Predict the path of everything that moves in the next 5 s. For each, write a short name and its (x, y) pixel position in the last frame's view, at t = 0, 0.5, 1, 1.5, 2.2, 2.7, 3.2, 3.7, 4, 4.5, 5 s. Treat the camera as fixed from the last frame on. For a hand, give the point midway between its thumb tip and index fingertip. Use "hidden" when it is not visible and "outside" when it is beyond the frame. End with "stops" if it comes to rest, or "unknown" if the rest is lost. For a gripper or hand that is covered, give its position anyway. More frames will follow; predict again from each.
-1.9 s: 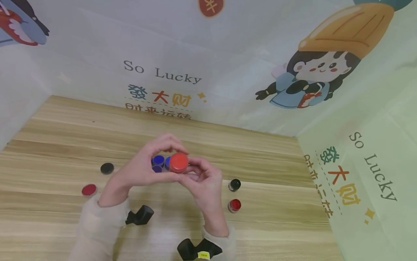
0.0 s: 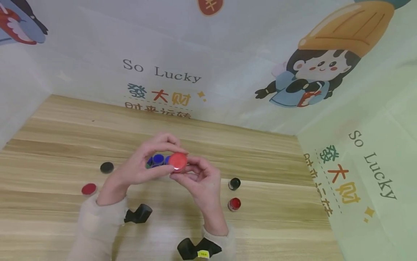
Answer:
orange-red paint pot lid: (178, 161) (177, 161) (177, 161) (176, 162) (174, 163) (177, 159) (178, 156) (159, 146) (133, 142) (87, 145) (66, 157)
orange-red paint pot: hidden hidden hidden hidden hidden hidden (177, 165) (189, 162) (201, 164) (229, 171) (254, 184)
left hand: (179, 159) (177, 161) (178, 160) (177, 163) (176, 164) (179, 160) (180, 154) (162, 144) (138, 140) (95, 143) (73, 154)
right hand: (174, 164) (173, 166) (174, 165) (174, 165) (173, 166) (175, 165) (177, 164) (184, 162) (195, 163) (220, 171) (243, 181)

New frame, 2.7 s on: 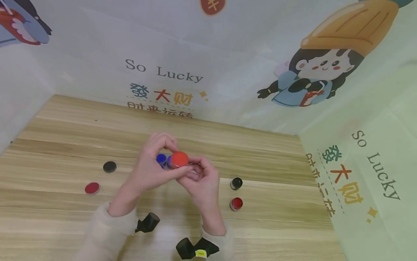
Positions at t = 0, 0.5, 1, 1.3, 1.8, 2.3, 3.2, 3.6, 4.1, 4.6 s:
orange-red paint pot lid: (179, 159) (181, 156) (162, 145) (136, 141) (91, 144) (70, 156) (69, 171) stops
orange-red paint pot: hidden (179, 164) (191, 161) (203, 163) (231, 171) (256, 184) (254, 197) stops
left hand: (181, 159) (182, 154) (165, 144) (141, 140) (98, 143) (76, 153) (75, 166) (77, 168) (101, 158) (137, 160)
right hand: (177, 164) (179, 163) (186, 162) (197, 163) (222, 170) (245, 181) (245, 193) (245, 195) (242, 182) (203, 165)

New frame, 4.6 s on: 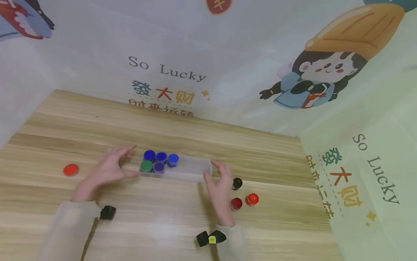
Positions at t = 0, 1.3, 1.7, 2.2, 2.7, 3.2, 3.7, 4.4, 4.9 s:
light blue paint pot lid: (173, 158) (173, 158) (175, 158) (178, 157) (183, 151) (181, 153) (178, 155) stops
light blue paint pot: (173, 163) (173, 163) (174, 163) (177, 162) (181, 157) (181, 161) stops
left hand: (138, 158) (148, 160) (149, 160) (152, 156) (170, 148) (181, 150) (178, 155) stops
right hand: (204, 164) (171, 160) (171, 159) (175, 159) (178, 155) (176, 157) stops

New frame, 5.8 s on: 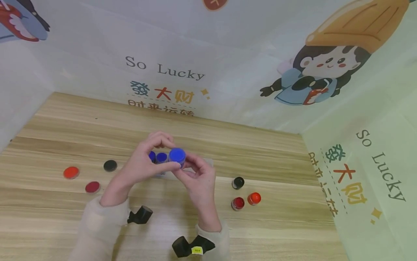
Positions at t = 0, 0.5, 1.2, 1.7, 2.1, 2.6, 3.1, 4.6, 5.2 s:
light blue paint pot lid: (177, 155) (176, 156) (174, 158) (174, 158) (175, 158) (174, 159) (174, 154) (83, 159) (69, 172)
light blue paint pot: (180, 163) (179, 165) (178, 167) (177, 167) (178, 167) (177, 167) (177, 167) (256, 188) (267, 206)
left hand: (175, 156) (175, 157) (177, 157) (174, 159) (174, 160) (173, 157) (172, 156) (89, 160) (75, 170)
right hand: (174, 158) (173, 159) (171, 161) (171, 161) (172, 160) (171, 161) (171, 161) (246, 185) (256, 201)

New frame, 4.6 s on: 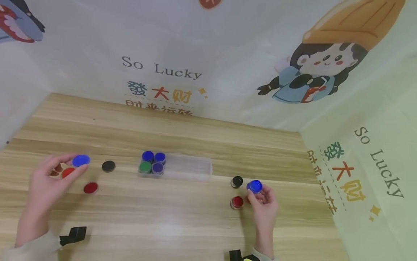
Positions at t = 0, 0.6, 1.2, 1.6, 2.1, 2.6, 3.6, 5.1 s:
light blue paint pot lid: (81, 160) (67, 173) (66, 182) (69, 187) stops
light blue paint pot: (255, 187) (265, 204) (263, 208) stops
left hand: (87, 161) (73, 171) (73, 178) (76, 184) (78, 185) (77, 177) (139, 161) (146, 161)
right hand: (245, 184) (255, 200) (253, 203) (252, 204) (252, 205) (255, 200) (184, 167) (156, 169)

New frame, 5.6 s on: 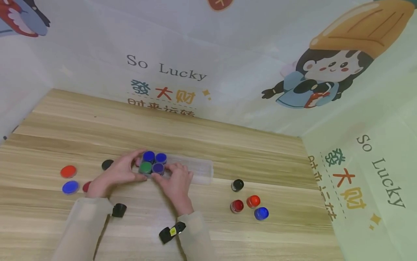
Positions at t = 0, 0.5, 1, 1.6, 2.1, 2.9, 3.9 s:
purple paint pot with lid: (158, 169) (165, 163) (179, 153) (183, 151) (182, 156) (179, 157) (182, 156)
left hand: (147, 162) (146, 161) (154, 150) (172, 143) (182, 154) stops
right hand: (157, 167) (163, 163) (175, 154) (179, 152) (177, 159) (173, 161) (177, 159)

